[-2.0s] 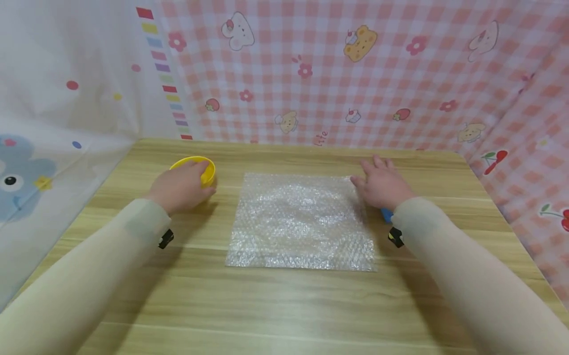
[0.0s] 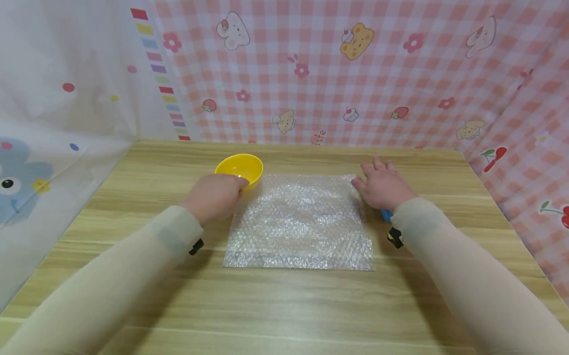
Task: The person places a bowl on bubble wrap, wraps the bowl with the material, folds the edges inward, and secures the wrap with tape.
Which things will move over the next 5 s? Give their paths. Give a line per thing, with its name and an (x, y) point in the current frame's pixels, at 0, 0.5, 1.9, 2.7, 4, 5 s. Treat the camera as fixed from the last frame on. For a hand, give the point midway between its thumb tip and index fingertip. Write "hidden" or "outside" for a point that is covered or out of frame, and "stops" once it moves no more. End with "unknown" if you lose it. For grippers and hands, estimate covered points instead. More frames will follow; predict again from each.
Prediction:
yellow bowl: (239, 172) (267, 182) (304, 205) stops
left hand: (245, 192) (268, 203) (296, 227) (295, 229) (295, 219) (287, 203)

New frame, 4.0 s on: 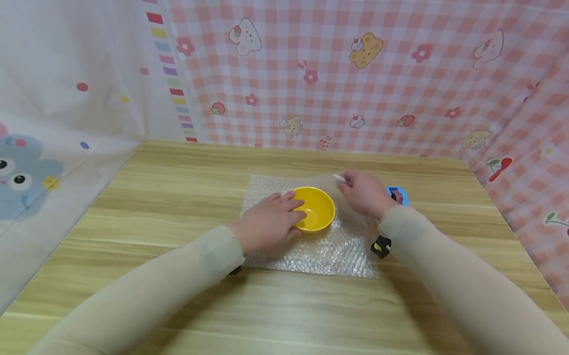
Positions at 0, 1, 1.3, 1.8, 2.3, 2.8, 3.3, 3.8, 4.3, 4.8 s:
left hand: (300, 223) (293, 207) (295, 208) (293, 211) (278, 198) (250, 182) (254, 185) (257, 186) stops
right hand: (333, 185) (300, 196) (298, 198) (291, 204) (290, 206) unknown

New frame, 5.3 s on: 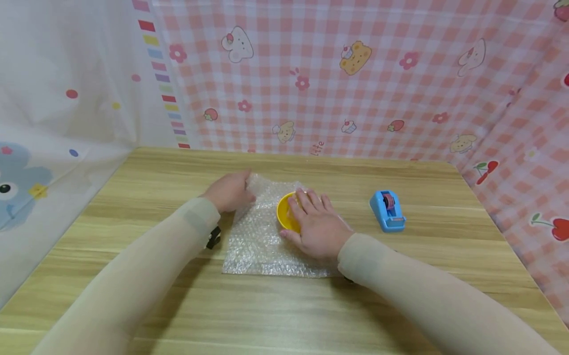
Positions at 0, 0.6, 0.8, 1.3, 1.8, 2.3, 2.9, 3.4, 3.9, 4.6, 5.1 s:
clear bubble wrap sheet: (291, 229) (290, 228) (290, 228) (291, 228) (292, 230) (293, 233) (295, 234) (296, 235) (297, 236) (300, 238) (303, 239)
left hand: (253, 182) (259, 187) (258, 186) (270, 178) (282, 178) (296, 190) (299, 203) (299, 207) (302, 214) (307, 211) (310, 209)

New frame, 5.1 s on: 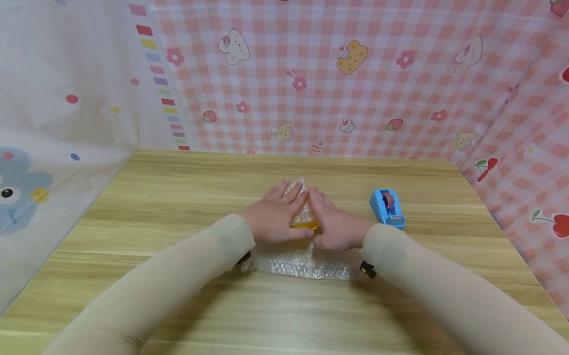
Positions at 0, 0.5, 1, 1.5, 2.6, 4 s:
right hand: (309, 211) (308, 210) (311, 214) (323, 201) (329, 216) (348, 244)

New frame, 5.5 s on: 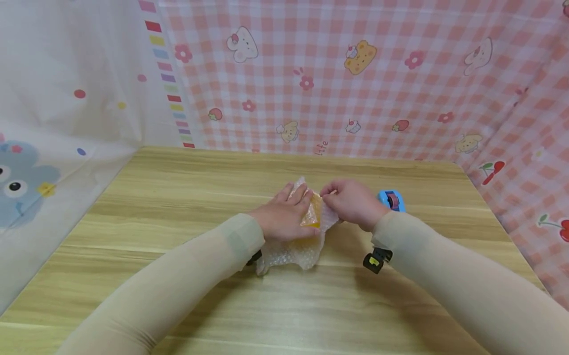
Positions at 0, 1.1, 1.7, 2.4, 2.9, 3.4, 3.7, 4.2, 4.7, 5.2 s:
clear bubble wrap sheet: (299, 228) (291, 231) (288, 230) (287, 227) (284, 225) (282, 223) (280, 221) (278, 218) stops
left hand: (313, 209) (305, 204) (302, 201) (286, 202) (269, 206) (256, 212) (253, 211) (246, 212) (240, 221) (233, 221)
right hand: (319, 199) (302, 211) (294, 201) (289, 199) (289, 198) (285, 195) (286, 195) (286, 192) stops

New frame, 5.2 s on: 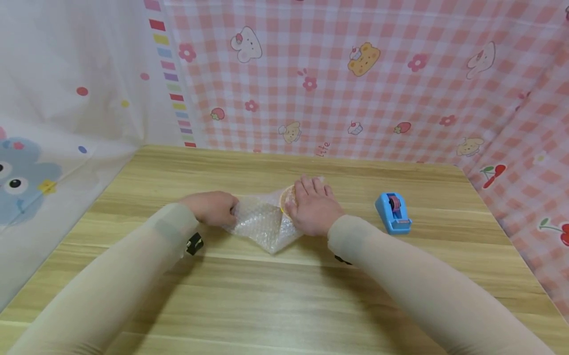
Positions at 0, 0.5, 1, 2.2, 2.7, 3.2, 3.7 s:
clear bubble wrap sheet: (280, 215) (280, 215) (281, 213) (288, 212) (290, 212) stops
left hand: (235, 221) (231, 219) (232, 210) (262, 193) (272, 187) (278, 186) (280, 190)

